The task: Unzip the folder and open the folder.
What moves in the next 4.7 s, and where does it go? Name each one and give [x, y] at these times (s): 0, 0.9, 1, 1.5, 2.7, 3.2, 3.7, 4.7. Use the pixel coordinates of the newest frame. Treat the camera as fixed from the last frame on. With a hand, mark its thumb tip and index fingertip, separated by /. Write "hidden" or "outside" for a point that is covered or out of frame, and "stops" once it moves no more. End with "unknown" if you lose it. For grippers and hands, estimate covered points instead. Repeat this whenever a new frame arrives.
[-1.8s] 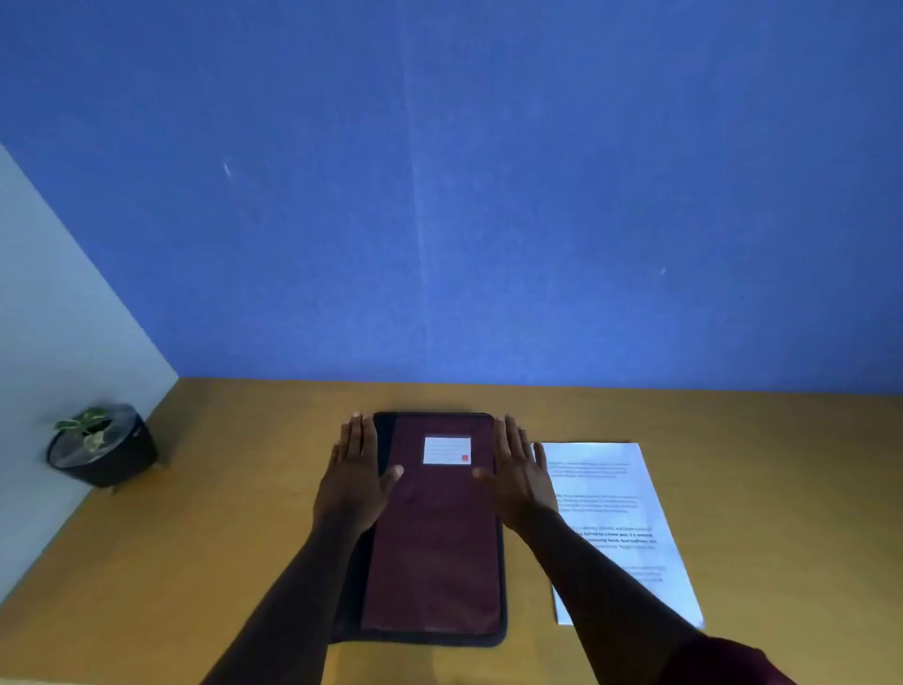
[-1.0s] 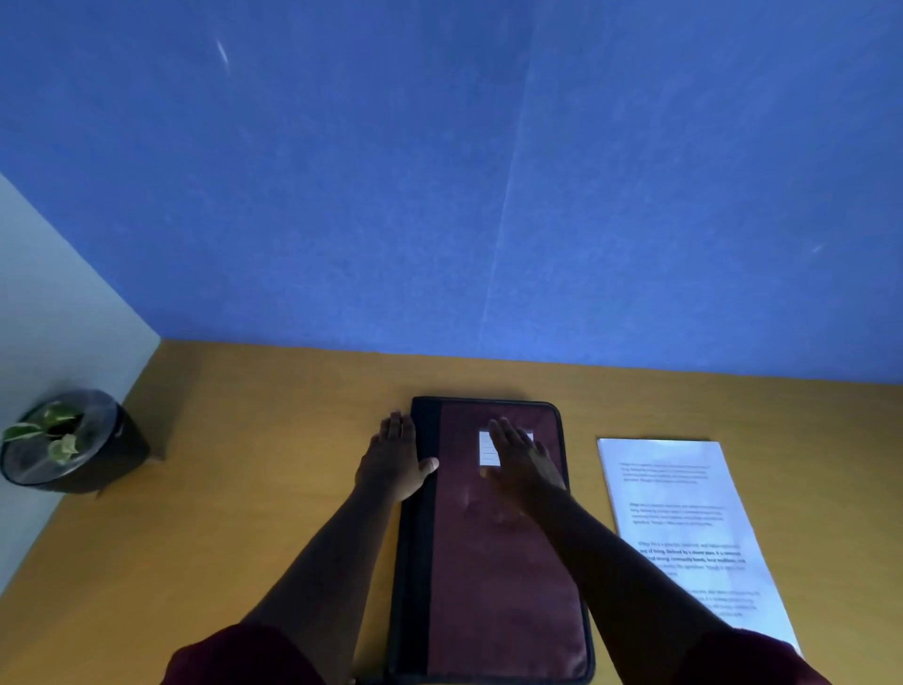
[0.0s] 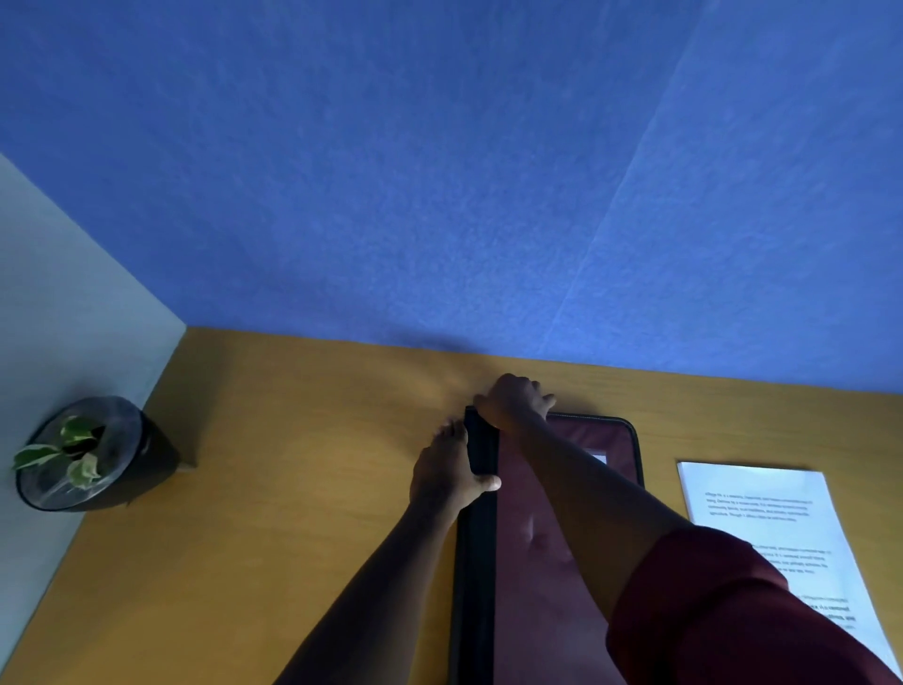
left hand: [499, 476]/[456, 412] [498, 475]/[454, 411] [499, 475]/[455, 411] [499, 475]/[454, 411] [500, 478]/[456, 413] [502, 480]/[457, 415] [502, 479]/[458, 417] [514, 616]/[461, 536]
right hand: [481, 396]/[501, 395] [512, 402]/[520, 396] [517, 402]/[522, 397] [502, 408]/[517, 399] [634, 419]/[646, 419] [647, 447]/[644, 428] [654, 444]/[641, 439] [675, 569]/[665, 563]

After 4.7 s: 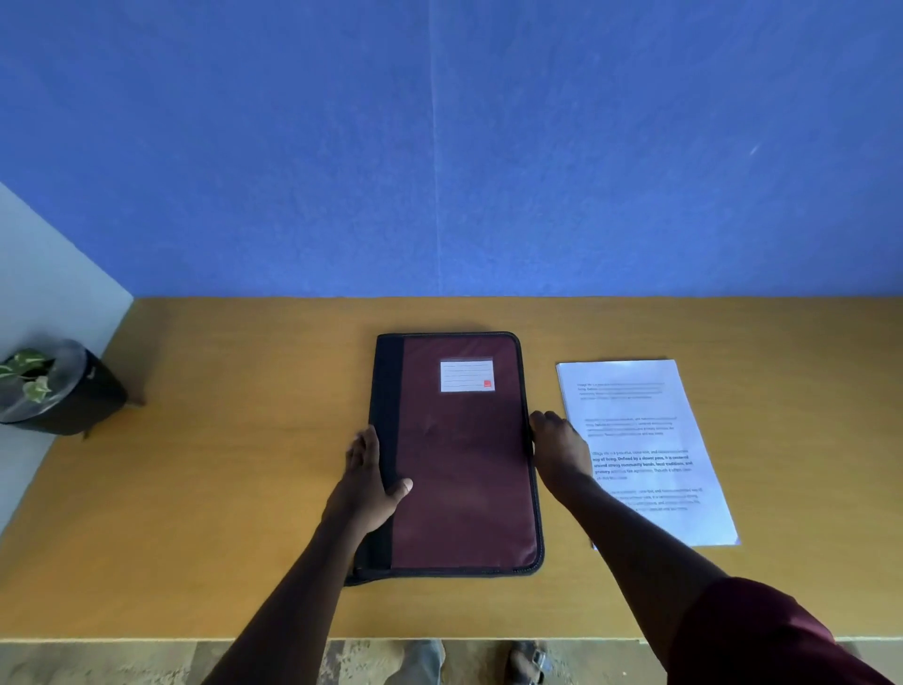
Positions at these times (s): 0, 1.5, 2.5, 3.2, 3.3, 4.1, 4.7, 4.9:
maroon zip folder: [449, 452] [448, 469] [433, 476] [430, 473] [431, 475] [439, 475] [451, 454] [446, 459]
left hand: [410, 482]/[365, 427] [364, 591]/[352, 520] [336, 588]/[344, 556] [335, 566]/[344, 549] [334, 566]/[342, 551] [378, 545]/[376, 508] [483, 500]/[469, 452] [524, 492]/[499, 437]
right hand: [543, 436]/[536, 434] [552, 598]/[541, 590] [460, 606]/[448, 608] [347, 604]/[343, 598] [343, 605]/[339, 597] [475, 568]/[472, 570] [535, 516]/[542, 483] [540, 504]/[538, 469]

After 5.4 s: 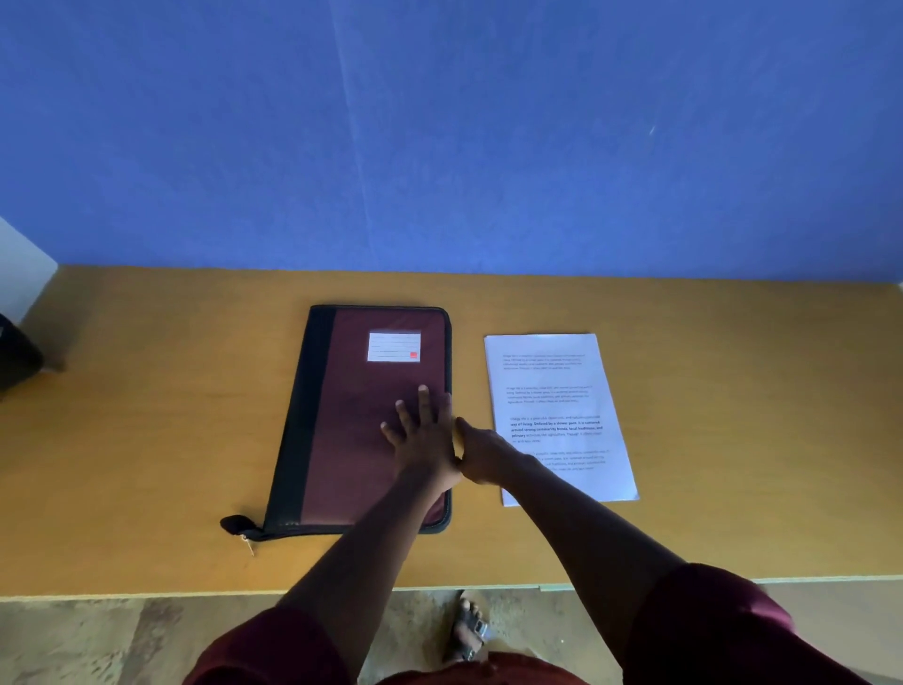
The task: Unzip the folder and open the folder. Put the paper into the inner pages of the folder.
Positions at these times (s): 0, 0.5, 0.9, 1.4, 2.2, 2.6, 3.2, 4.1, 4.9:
maroon zip folder: [367, 417] [366, 410] [352, 429] [274, 420] [271, 423] [275, 427] stops
left hand: [468, 466]/[446, 392] [451, 433]/[439, 381] [346, 356]/[343, 304] [179, 353]/[129, 287] [167, 413]/[128, 356] [176, 428]/[142, 376] [327, 407]/[290, 362] [533, 437]/[505, 398] [530, 398]/[523, 407]
right hand: [458, 462]/[455, 419] [456, 460]/[451, 426] [415, 470]/[442, 426] [386, 478]/[446, 419] [384, 479]/[441, 421] [386, 479]/[443, 421] [447, 444]/[463, 424] [608, 444]/[623, 423] [604, 447]/[620, 421]

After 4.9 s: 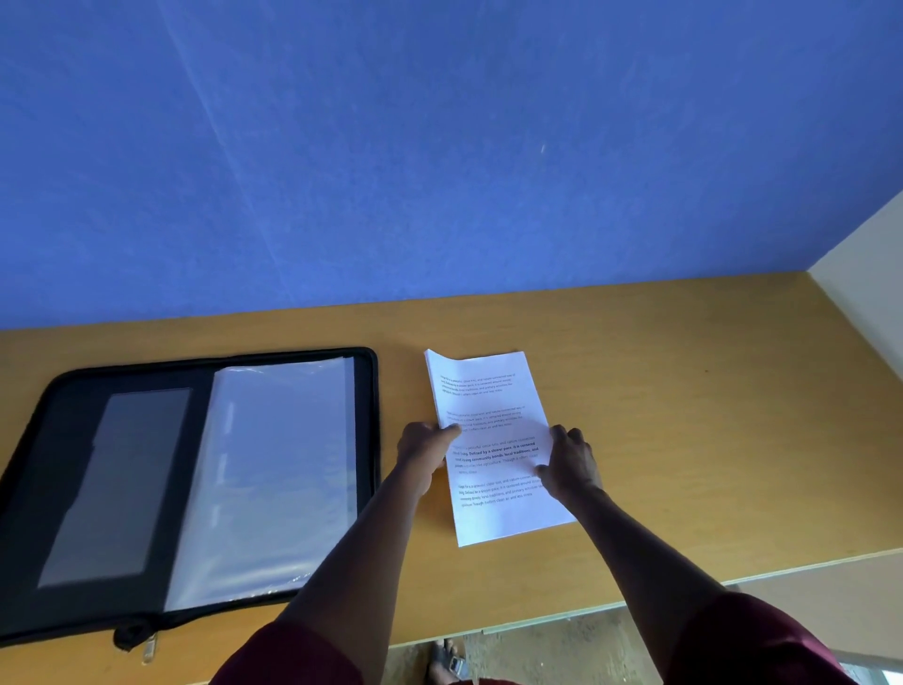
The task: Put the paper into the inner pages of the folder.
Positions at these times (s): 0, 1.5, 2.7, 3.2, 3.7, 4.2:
stack of printed white paper: [498, 445] [481, 380] [484, 378] [486, 377] [472, 381] [407, 392]
left hand: [457, 427]/[453, 437] [413, 406]/[415, 411] [412, 403]/[417, 405] [412, 401]/[418, 408] [400, 400]/[406, 403] [335, 399]/[340, 395]
right hand: [540, 468]/[554, 438] [534, 411]/[527, 396] [536, 404]/[531, 392] [537, 402]/[534, 391] [526, 401]/[521, 391] [458, 384]/[451, 375]

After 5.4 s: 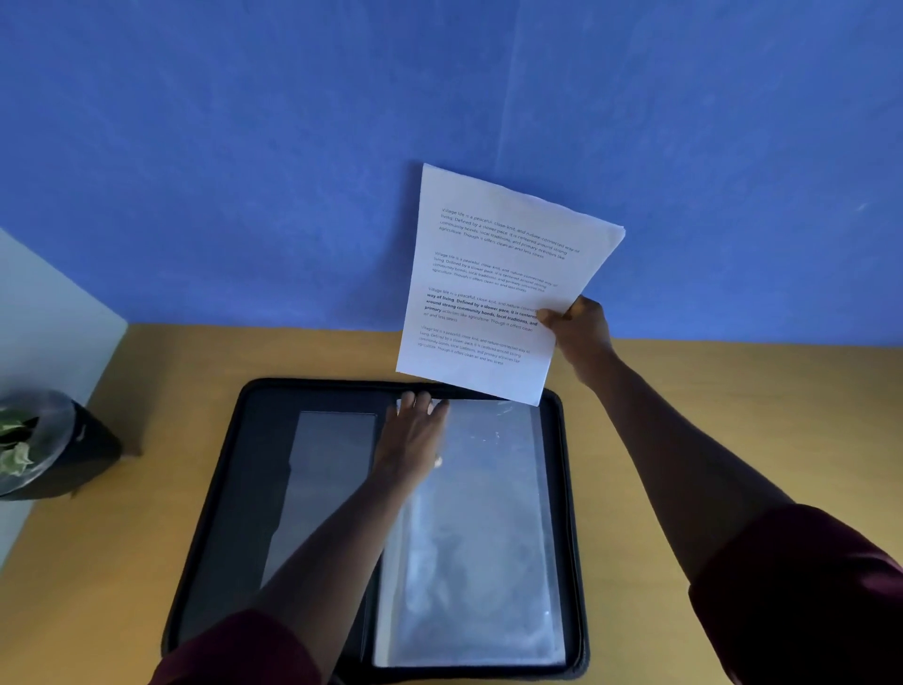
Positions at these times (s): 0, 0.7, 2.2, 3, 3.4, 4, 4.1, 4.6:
stack of printed white paper: [494, 287] [452, 307] [475, 317] [471, 327] [461, 353] [460, 377] [460, 384] [462, 402]
left hand: [433, 457]/[440, 406] [433, 462]/[437, 416] [374, 402]/[390, 407] [372, 407]/[387, 408] [398, 411]/[401, 397] [470, 528]/[454, 434] stops
right hand: [539, 314]/[540, 303] [494, 334]/[497, 326] [514, 328]/[516, 318] [512, 333]/[515, 325] [503, 353]/[506, 340] [506, 345]/[506, 334] stops

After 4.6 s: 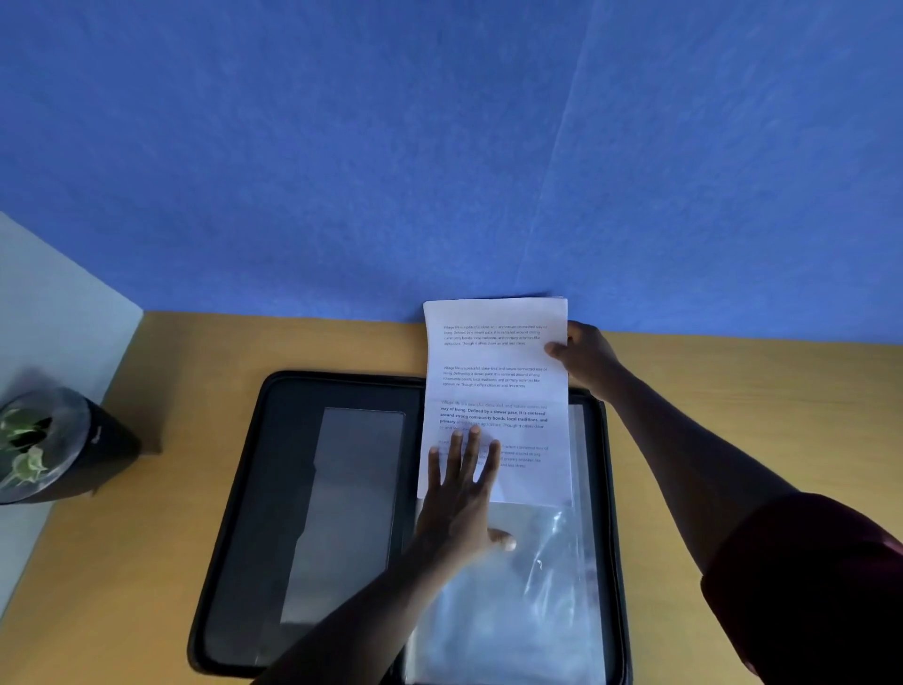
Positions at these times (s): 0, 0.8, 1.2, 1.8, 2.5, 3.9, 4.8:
stack of printed white paper: [497, 403] [501, 439] [505, 456] [503, 458] [504, 499] [502, 546] [502, 546]
left hand: [513, 542]/[493, 438] [516, 544]/[496, 440] [515, 546]/[500, 439] [513, 545]/[498, 440] [517, 543]/[499, 439] [521, 545]/[498, 439] [510, 570]/[497, 492]
right hand: [549, 346]/[545, 336] [554, 360]/[551, 350] [556, 377]/[551, 361] [495, 368]/[489, 346] [513, 388]/[483, 375] [555, 399]/[553, 400] [555, 543]/[565, 485]

